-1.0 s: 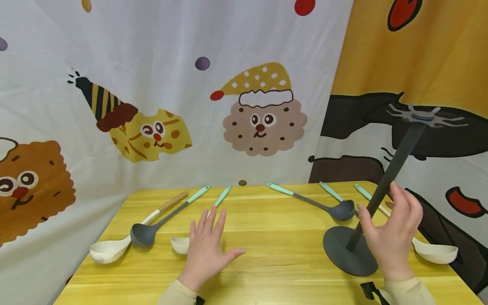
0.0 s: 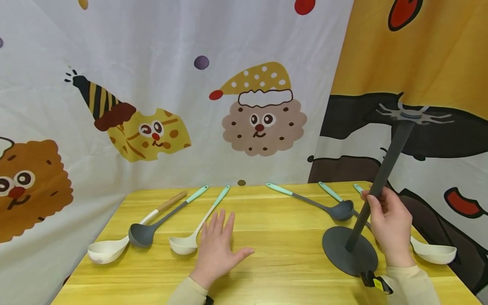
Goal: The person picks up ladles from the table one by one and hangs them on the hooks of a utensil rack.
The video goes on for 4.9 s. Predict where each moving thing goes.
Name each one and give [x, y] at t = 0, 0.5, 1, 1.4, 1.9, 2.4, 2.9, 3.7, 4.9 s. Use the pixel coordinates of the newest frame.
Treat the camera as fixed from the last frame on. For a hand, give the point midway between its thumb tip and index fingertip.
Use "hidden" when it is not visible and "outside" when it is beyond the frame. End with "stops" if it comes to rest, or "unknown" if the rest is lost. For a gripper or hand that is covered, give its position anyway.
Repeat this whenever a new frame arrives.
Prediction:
dark grey utensil rack: [382, 177] [367, 176] [331, 173] [304, 165] [278, 160] [265, 163] [258, 165] stops
left hand: [244, 232] [249, 229] [245, 225] [240, 221] [235, 218] [231, 211] [229, 209] [226, 208] [225, 198]
right hand: [372, 194] [358, 192] [323, 187] [298, 178] [273, 172] [260, 173] [254, 176] stops

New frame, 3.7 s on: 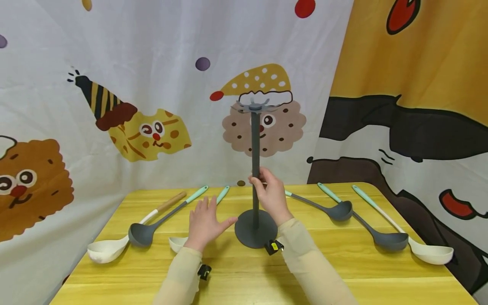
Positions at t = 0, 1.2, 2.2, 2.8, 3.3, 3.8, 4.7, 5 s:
white ladle with mint handle: [217, 202] [217, 202] [210, 213] [209, 217] [210, 208] [209, 197] [214, 172] [214, 159]
left hand: [226, 208] [225, 198] [217, 216] [210, 217] [211, 209] [211, 198] [216, 176] [215, 167]

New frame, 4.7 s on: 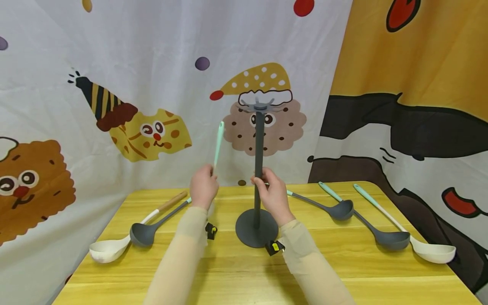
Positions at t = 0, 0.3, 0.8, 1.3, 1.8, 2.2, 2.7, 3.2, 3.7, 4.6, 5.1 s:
white ladle with mint handle: [213, 172] [213, 159] [213, 149] [216, 140] [225, 142] [230, 146] [236, 147] [239, 150] [243, 153] [247, 154] [249, 155]
left hand: [216, 176] [215, 167] [215, 155] [219, 146] [228, 148] [234, 151] [239, 153] [242, 155] [246, 159] stops

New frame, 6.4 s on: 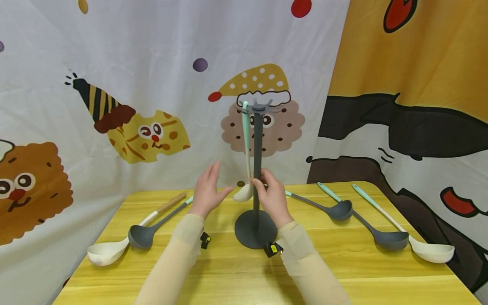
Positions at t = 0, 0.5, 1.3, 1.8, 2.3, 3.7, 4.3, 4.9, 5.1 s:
grey ladle with mint handle: [164, 220] [164, 220] [164, 220] [164, 220] [164, 220] [166, 219] [170, 219] [175, 214] [178, 210]
left hand: [227, 174] [220, 183] [211, 196] [201, 201] [194, 203] [179, 215] [177, 214] [183, 204] [185, 203]

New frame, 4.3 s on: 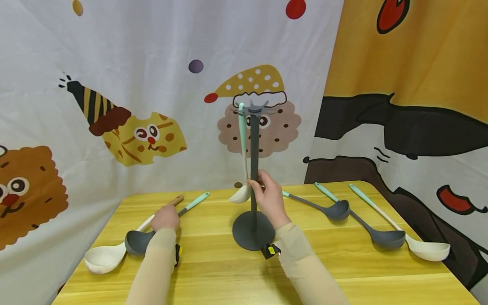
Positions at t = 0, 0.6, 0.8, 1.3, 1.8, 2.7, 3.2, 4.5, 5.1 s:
grey ladle with mint handle: [167, 221] [172, 216] [175, 212] [182, 204] [188, 198] [201, 180] [204, 174] [211, 165] [220, 165]
left hand: [174, 216] [180, 206] [182, 205] [190, 204] [195, 197] [206, 179] [209, 174] [215, 167] [224, 168]

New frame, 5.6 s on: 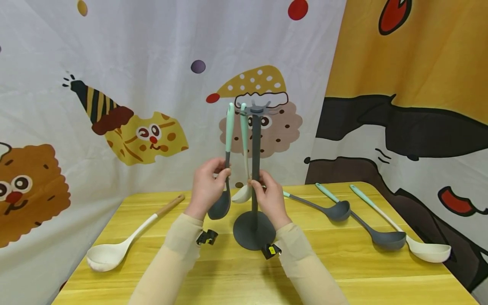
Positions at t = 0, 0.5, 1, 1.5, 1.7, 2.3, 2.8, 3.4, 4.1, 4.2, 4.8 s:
grey ladle with mint handle: [227, 164] [234, 167] [235, 167] [241, 167] stops
left hand: [231, 168] [238, 171] [239, 172] [232, 177] [226, 180] [214, 187] [205, 192] [196, 197] [186, 200] [183, 200] [170, 203]

